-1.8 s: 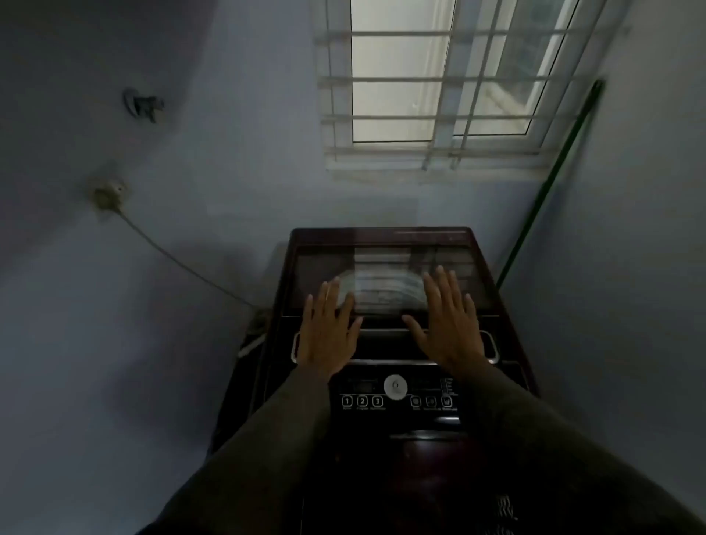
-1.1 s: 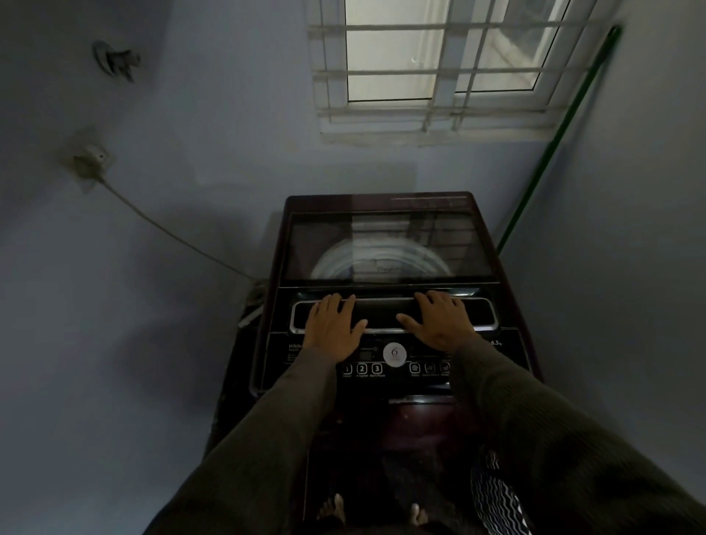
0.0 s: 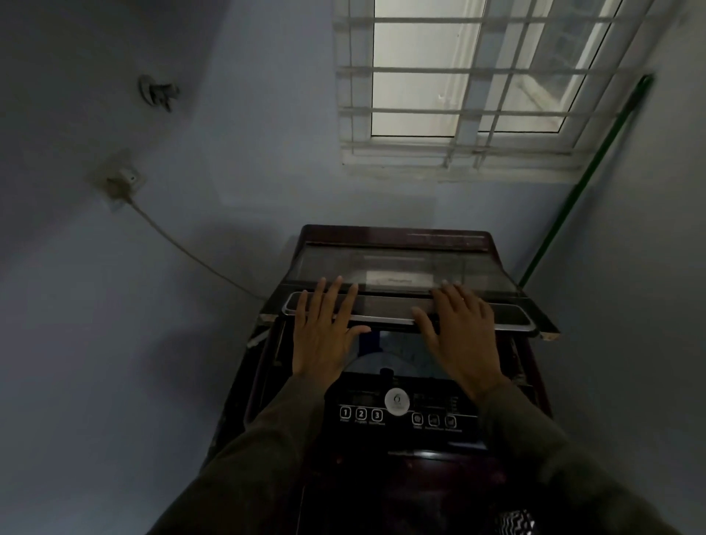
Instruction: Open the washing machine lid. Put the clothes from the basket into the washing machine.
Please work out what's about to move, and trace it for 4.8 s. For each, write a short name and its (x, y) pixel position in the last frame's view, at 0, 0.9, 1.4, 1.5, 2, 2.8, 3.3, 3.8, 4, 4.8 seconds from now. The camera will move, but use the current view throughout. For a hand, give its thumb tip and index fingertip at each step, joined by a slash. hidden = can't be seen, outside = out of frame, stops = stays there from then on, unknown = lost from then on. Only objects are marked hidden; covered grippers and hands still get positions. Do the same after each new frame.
glass washing machine lid: (399, 287) (399, 250) (407, 223) (408, 216) (407, 198) (405, 187) (406, 188) (406, 191) (405, 181) (405, 181)
left hand: (366, 325)/(350, 290) (385, 269)/(360, 225) (393, 214)/(366, 157) (393, 202)/(368, 147) (398, 161)/(372, 108) (394, 154)/(370, 101) (391, 150)/(370, 103) (388, 153)/(368, 114) (392, 184)/(375, 150) (496, 342)/(492, 317)
right hand: (418, 311)/(434, 295) (434, 290)/(452, 237) (427, 223)/(453, 161) (427, 210)/(454, 148) (417, 171)/(447, 108) (412, 144)/(435, 93) (404, 144)/(431, 100) (405, 154)/(433, 112) (412, 179)/(438, 143) (505, 348)/(539, 328)

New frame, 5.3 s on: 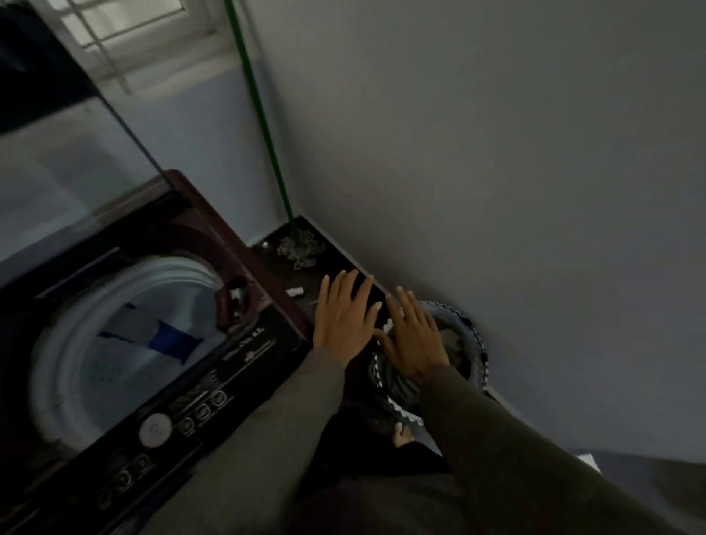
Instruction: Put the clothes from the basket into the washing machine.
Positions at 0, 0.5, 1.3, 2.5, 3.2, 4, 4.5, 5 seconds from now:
olive green garment: (402, 384) (402, 384) (412, 379) (424, 338) (277, 303) (217, 341) (226, 353) (226, 353)
left hand: (376, 300)/(367, 277) (419, 352)/(412, 336) (415, 372)/(423, 358) (413, 287)/(437, 309) (244, 280)/(220, 274) (183, 337)/(190, 331) (175, 325)/(181, 320) (272, 291)/(268, 268)
right hand: (377, 327)/(391, 294) (434, 379)/(449, 350) (423, 394)/(435, 373) (437, 326)/(441, 316) (261, 313)/(243, 307) (193, 336)/(196, 315) (189, 326)/(187, 320) (271, 302)/(279, 267)

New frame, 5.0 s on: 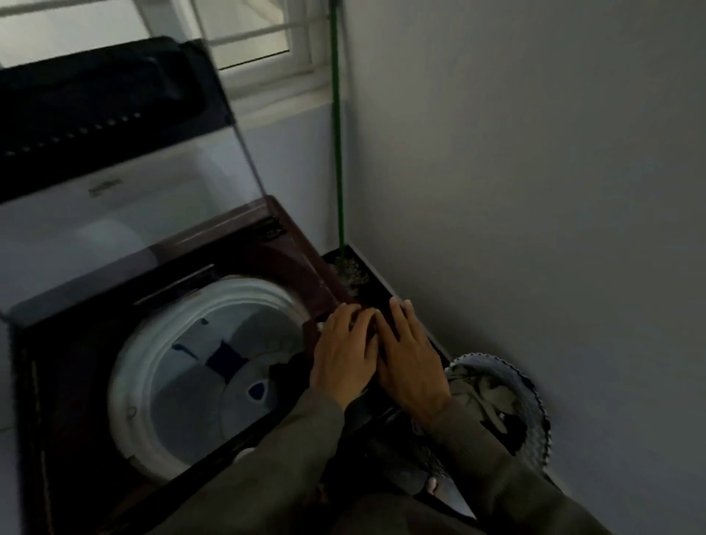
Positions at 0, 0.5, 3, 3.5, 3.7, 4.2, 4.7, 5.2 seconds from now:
beige garment: (485, 399) (485, 399) (526, 369) (422, 313) (309, 324) (224, 356) (245, 354) hidden
left hand: (375, 333)/(370, 309) (497, 398)/(482, 383) (505, 319)/(525, 343) (410, 329)/(378, 288) (309, 332)/(281, 302) (225, 353)/(230, 346) (250, 357)/(266, 363) (257, 335)/(251, 314)
right hand: (376, 345)/(380, 309) (484, 409)/(494, 386) (530, 377)/(527, 354) (415, 324)/(438, 285) (313, 345)/(331, 298) (223, 362)/(256, 346) (250, 364)/(274, 354) (262, 345)/(261, 321)

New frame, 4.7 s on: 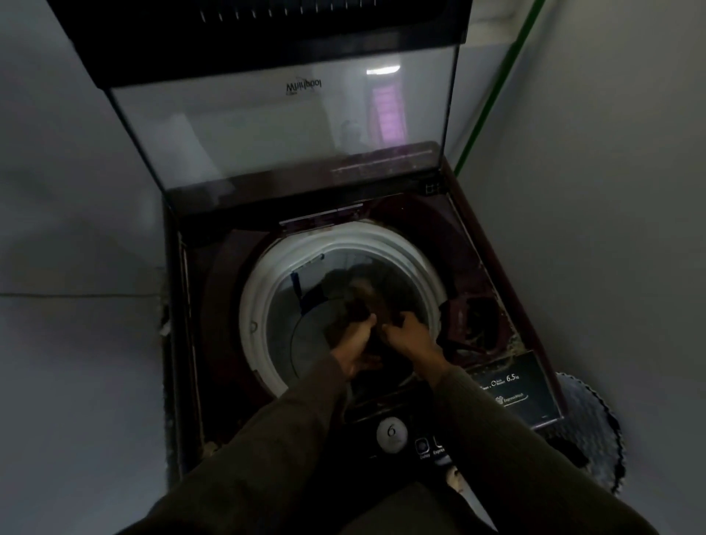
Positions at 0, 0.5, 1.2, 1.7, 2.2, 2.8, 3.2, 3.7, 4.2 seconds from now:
black garment: (568, 452) (568, 452) (568, 452) (568, 452) (519, 429) (528, 427) (566, 422) (626, 439) outside
left hand: (375, 314)/(383, 323) (419, 304)/(412, 278) (659, 439)/(646, 395) (604, 462)/(587, 435) (530, 423)/(515, 399) (534, 403)/(513, 394) (552, 398)/(544, 416) (627, 431)/(605, 424) (671, 396)/outside
right hand: (379, 322)/(396, 318) (425, 318)/(425, 290) (618, 430)/(637, 400) (574, 460)/(592, 450) (510, 448)/(527, 432) (530, 443)/(542, 436) (577, 445)/(586, 435) (638, 478)/(652, 450) outside

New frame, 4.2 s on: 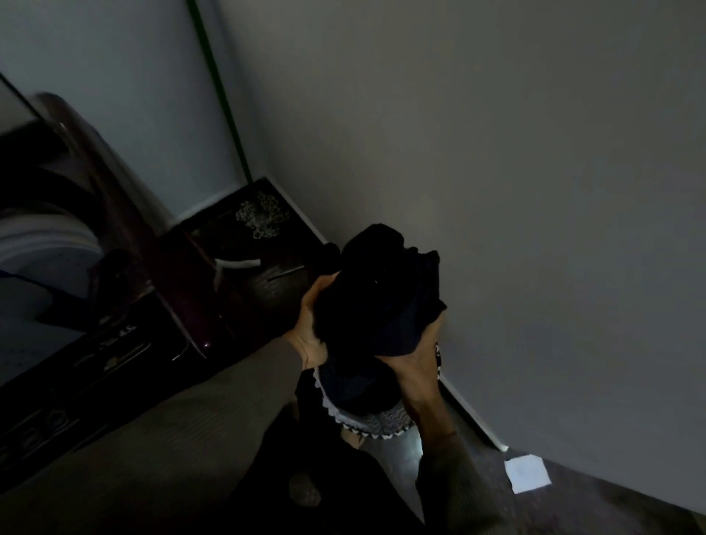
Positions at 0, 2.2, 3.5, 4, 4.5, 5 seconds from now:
black garment: (377, 309) outside (42, 378) (32, 370) (32, 370) hidden
left hand: (341, 278)/(367, 288) outside (26, 369)/(50, 377) outside (112, 283)/(122, 251) (343, 338)/(348, 303)
right hand: (359, 344)/(426, 286) outside outside outside (138, 294)/(151, 260) (341, 344)/(366, 308)

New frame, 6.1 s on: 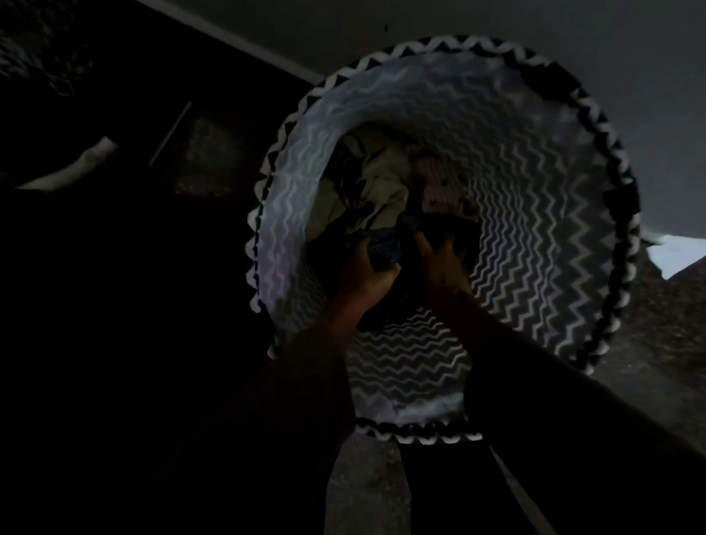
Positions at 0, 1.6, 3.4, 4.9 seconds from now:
right hand: (411, 263)/(407, 228) outside/(661, 445) unknown

